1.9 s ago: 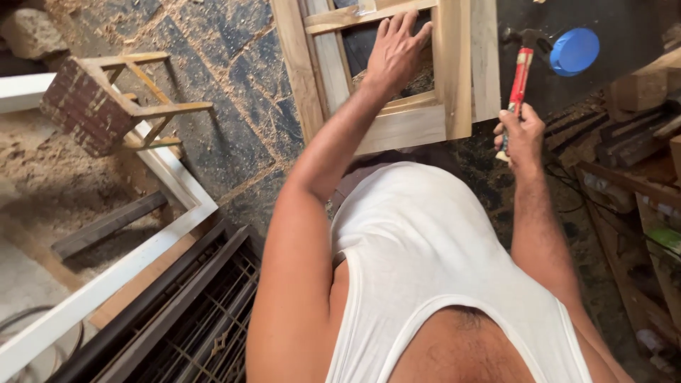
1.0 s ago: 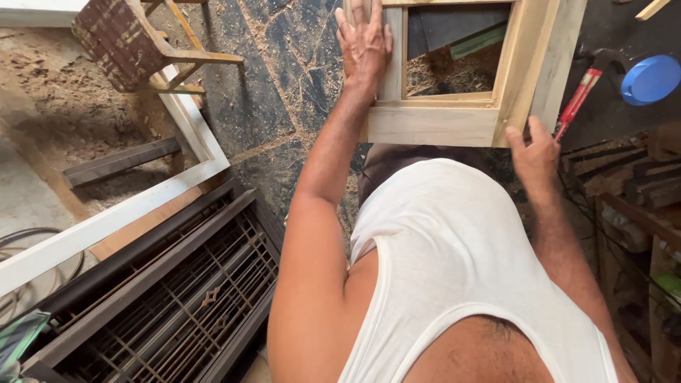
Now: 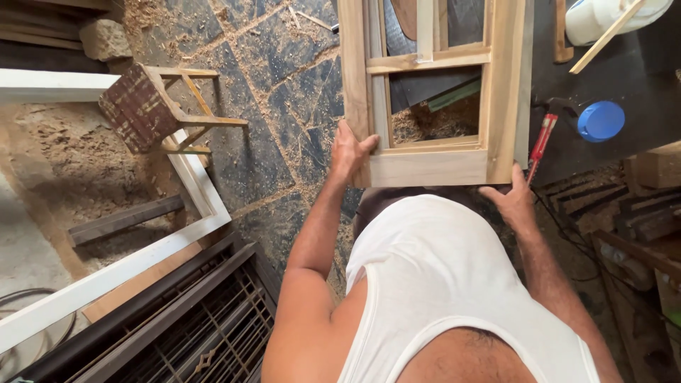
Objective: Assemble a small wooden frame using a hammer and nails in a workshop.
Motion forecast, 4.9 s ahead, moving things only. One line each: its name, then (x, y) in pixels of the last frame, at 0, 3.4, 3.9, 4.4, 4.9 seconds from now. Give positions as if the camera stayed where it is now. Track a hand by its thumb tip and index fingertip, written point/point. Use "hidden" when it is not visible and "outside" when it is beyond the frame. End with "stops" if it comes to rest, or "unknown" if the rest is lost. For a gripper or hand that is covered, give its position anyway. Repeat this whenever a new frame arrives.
light wooden frame with crossbars: (430, 53) (489, 114) (489, 114) hidden hidden
left hand: (379, 137)/(351, 126) (432, 225)/(436, 226) (508, 258)/(503, 247) (619, 353)/(617, 340) outside

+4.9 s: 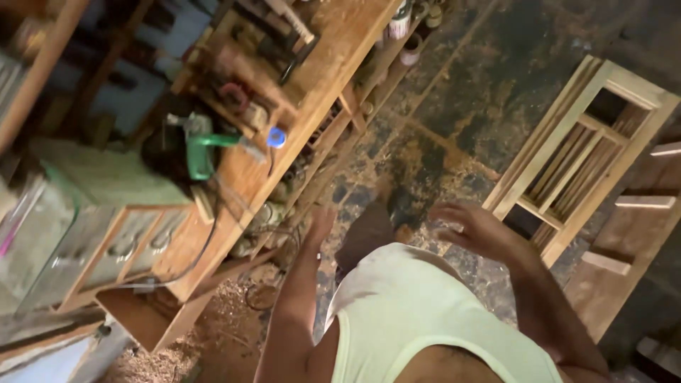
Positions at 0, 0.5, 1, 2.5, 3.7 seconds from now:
left hand: (337, 205)/(332, 200) (383, 16)/(373, 1) (359, 13)/(352, 9) outside outside
right hand: (436, 235)/(430, 215) (502, 100)/(501, 103) (576, 109)/(576, 119) outside outside

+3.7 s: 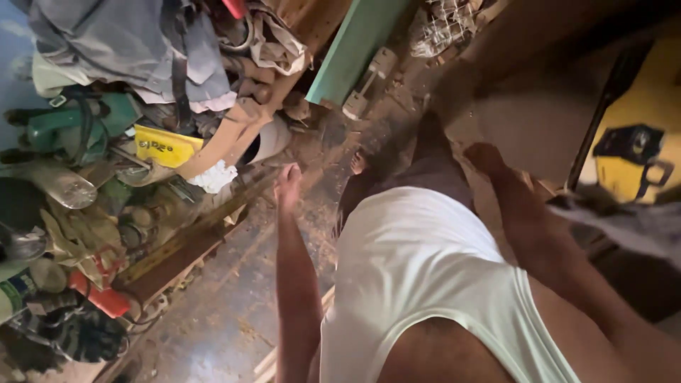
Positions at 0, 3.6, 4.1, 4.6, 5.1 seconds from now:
crumpled white cloth: hidden hidden (440, 18) (465, 19) (484, 16)
left hand: (296, 167)/(296, 165) (396, 135)/(390, 128) (408, 129)/(403, 121) (442, 46)/(408, 39) (409, 42)/(395, 37)

